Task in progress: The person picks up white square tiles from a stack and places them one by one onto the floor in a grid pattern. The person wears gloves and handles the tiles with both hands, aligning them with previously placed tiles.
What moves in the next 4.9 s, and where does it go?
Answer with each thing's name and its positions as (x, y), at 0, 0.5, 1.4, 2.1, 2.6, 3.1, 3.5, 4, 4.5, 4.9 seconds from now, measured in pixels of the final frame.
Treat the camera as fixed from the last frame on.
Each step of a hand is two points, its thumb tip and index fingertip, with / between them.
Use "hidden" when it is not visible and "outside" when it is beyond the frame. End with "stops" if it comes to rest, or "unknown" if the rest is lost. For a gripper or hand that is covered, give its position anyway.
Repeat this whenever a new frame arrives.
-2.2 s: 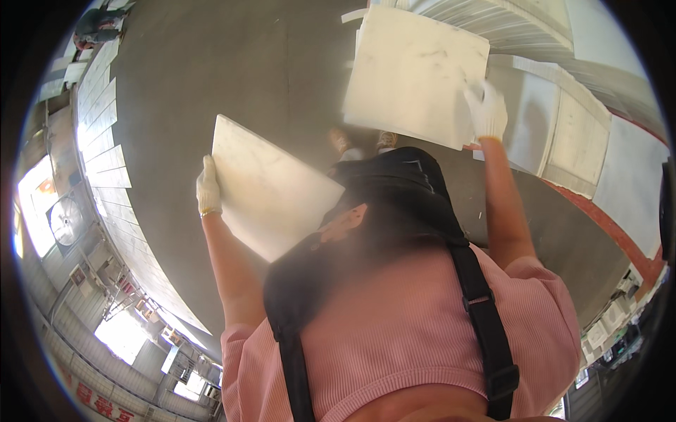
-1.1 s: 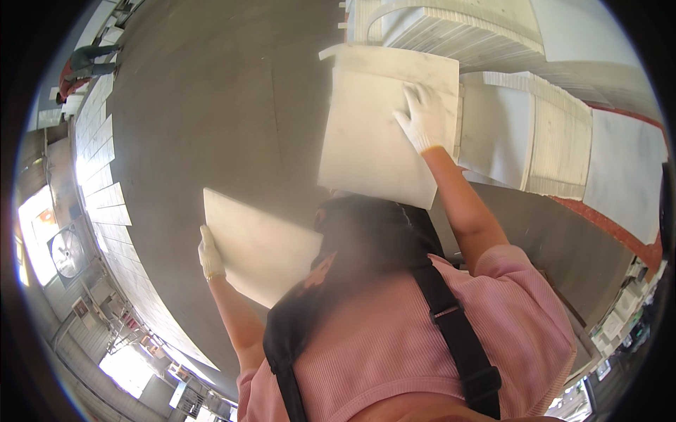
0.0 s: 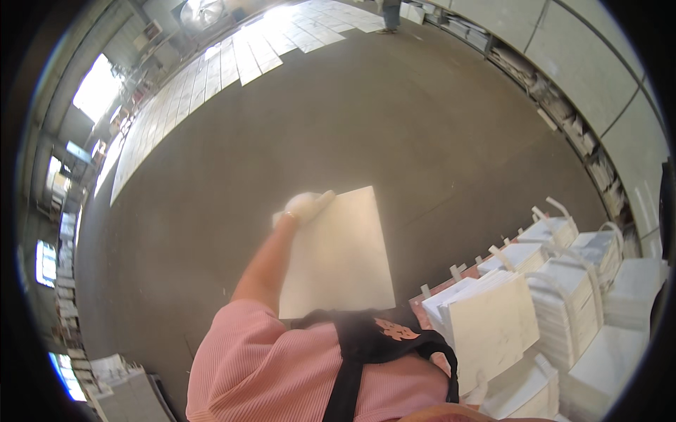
white square marble tile: (336, 256) (338, 262) (273, 189) (268, 119) (273, 80) (281, 61) (292, 48) (307, 35) (327, 27) (327, 29)
white square marble tile: (492, 329) (495, 317) (395, 224) (378, 107) (364, 100) (376, 89) (366, 51) (371, 67) (381, 54) (394, 39)
left hand: (333, 195)/(323, 204) (326, 207)/(319, 217) (250, 153)/(251, 166) (247, 97)/(247, 111) (261, 63)/(259, 73) (268, 48)/(266, 59) (281, 37)/(279, 46) (300, 24)/(298, 33) (319, 17)/(316, 25) (315, 20)/(312, 28)
right hand: (484, 371)/(473, 363) (496, 350)/(488, 343) (439, 245)/(431, 247) (387, 111)/(387, 114) (377, 100)/(375, 103) (382, 89)/(381, 91) (372, 51)/(373, 53) (384, 68)/(381, 70) (393, 52)/(391, 56) (402, 41)/(400, 41)

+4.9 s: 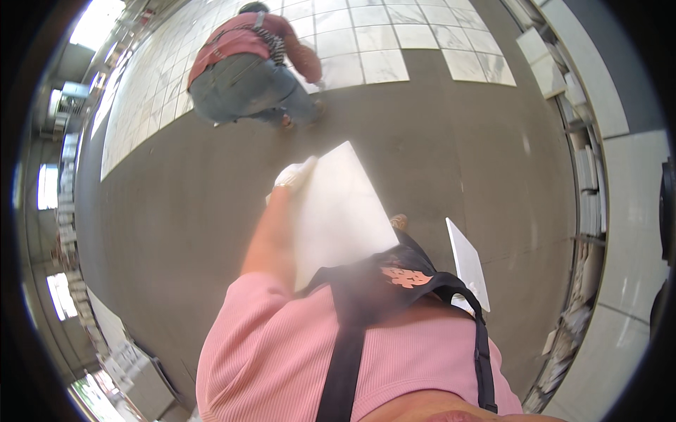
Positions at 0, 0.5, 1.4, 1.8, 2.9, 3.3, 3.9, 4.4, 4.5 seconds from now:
white square marble tile: (336, 214) (276, 272) (237, 301) (203, 287) (134, 248) (122, 222) (114, 187) (115, 172) (115, 170)
white square marble tile: (467, 264) (436, 269) (328, 202) (264, 183) (178, 165) (151, 149) (153, 134) (163, 127) (166, 126)
left hand: (315, 160)/(307, 169) (234, 239)/(240, 245) (198, 298)/(212, 304) (172, 287)/(187, 293) (119, 244)/(129, 249) (109, 213)/(116, 218) (107, 172)/(111, 179) (116, 154)/(116, 163) (117, 153)/(117, 161)
right hand: (471, 286)/(465, 289) (452, 275)/(449, 276) (338, 201)/(337, 201) (272, 181)/(272, 183) (179, 167)/(181, 167) (150, 155)/(154, 154) (150, 140)/(152, 140) (160, 132)/(164, 132) (163, 130)/(167, 130)

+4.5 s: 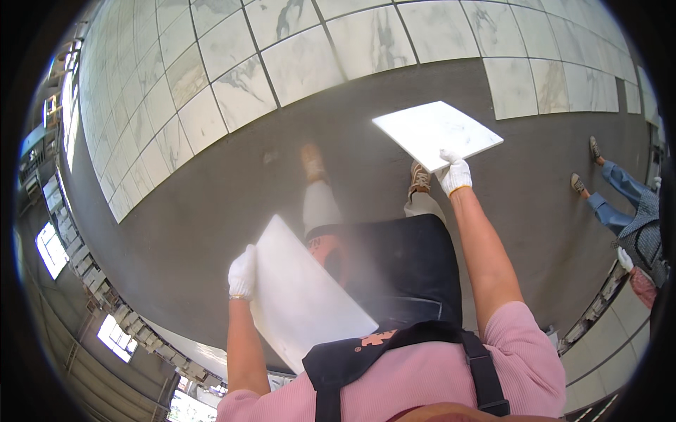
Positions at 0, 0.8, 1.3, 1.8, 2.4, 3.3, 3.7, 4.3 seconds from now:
white square marble tile: (300, 298) (254, 307) (251, 307) (262, 303) stops
white square marble tile: (437, 134) (402, 112) (406, 119) (409, 114) (400, 101) (398, 103) (398, 106) (394, 109)
left hand: (249, 246)/(256, 259) (219, 259)/(222, 278) (219, 257)/(219, 279) (227, 254)/(228, 274) (230, 254)/(230, 274) (230, 253)/(228, 272) (229, 252)/(228, 271) (227, 253)/(224, 276)
right hand: (442, 150)/(441, 143) (401, 133)/(397, 131) (411, 147)/(410, 143) (417, 137)/(416, 134) (409, 123)/(408, 120) (403, 130)/(403, 126) (401, 134)/(403, 128) (405, 142)/(402, 142)

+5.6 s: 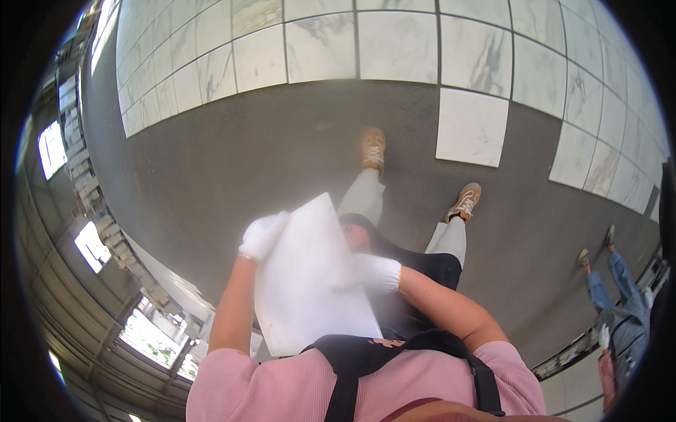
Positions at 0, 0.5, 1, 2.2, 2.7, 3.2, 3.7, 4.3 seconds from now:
white square marble tile: (313, 280) (245, 249) (294, 213) (324, 117) stops
left hand: (283, 216)/(281, 227) (236, 204)/(236, 198) (264, 208)/(274, 206) (301, 126)/(304, 128) (304, 123)/(305, 129) (305, 124)/(297, 128) stops
right hand: (340, 289)/(324, 280) (319, 283)/(311, 251) (368, 217)/(369, 190) (363, 120)/(370, 117) (366, 121)/(374, 121) (367, 122)/(376, 122) (360, 122)/(376, 123) (361, 122)/(373, 119)

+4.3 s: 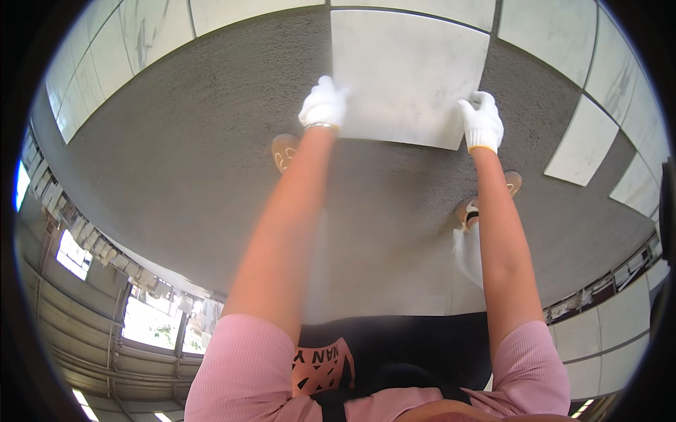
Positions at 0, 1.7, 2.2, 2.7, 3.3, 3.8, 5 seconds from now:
left hand: (349, 91)/(325, 89) (236, 327)/(236, 314) (146, 291)/(147, 269) (381, 407)/(356, 380) (581, 123)/(572, 89) (562, 92)/(557, 72) (511, 106)/(492, 70)
right hand: (461, 102)/(474, 97) (526, 308)/(532, 284) (466, 360)/(475, 342) (538, 313)/(539, 298) (570, 195)/(577, 189) (563, 167)/(567, 166) (528, 212)/(532, 202)

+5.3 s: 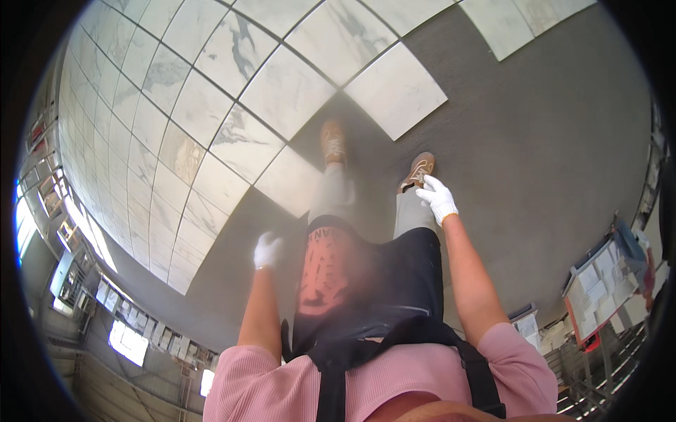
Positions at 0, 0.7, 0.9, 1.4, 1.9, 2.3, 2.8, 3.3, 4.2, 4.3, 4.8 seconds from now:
left hand: (279, 241)/(269, 233) (249, 261)/(242, 249) (277, 284)/(270, 272) (296, 309)/(289, 298) (291, 327)/(289, 320) (287, 321)/(282, 312) (328, 310)/(321, 299) (371, 300)/(370, 290) (462, 288)/(470, 279) (467, 292)/(472, 283) (508, 282)/(512, 274)
right hand: (419, 193)/(426, 177) (444, 264)/(449, 248) (463, 272)/(469, 256) (475, 275)/(479, 261) (418, 305)/(424, 289) (421, 316)/(429, 300) (425, 330)/(424, 329) (420, 337)/(419, 333) (453, 333)/(455, 327) (463, 334)/(464, 328) (479, 326)/(479, 321)

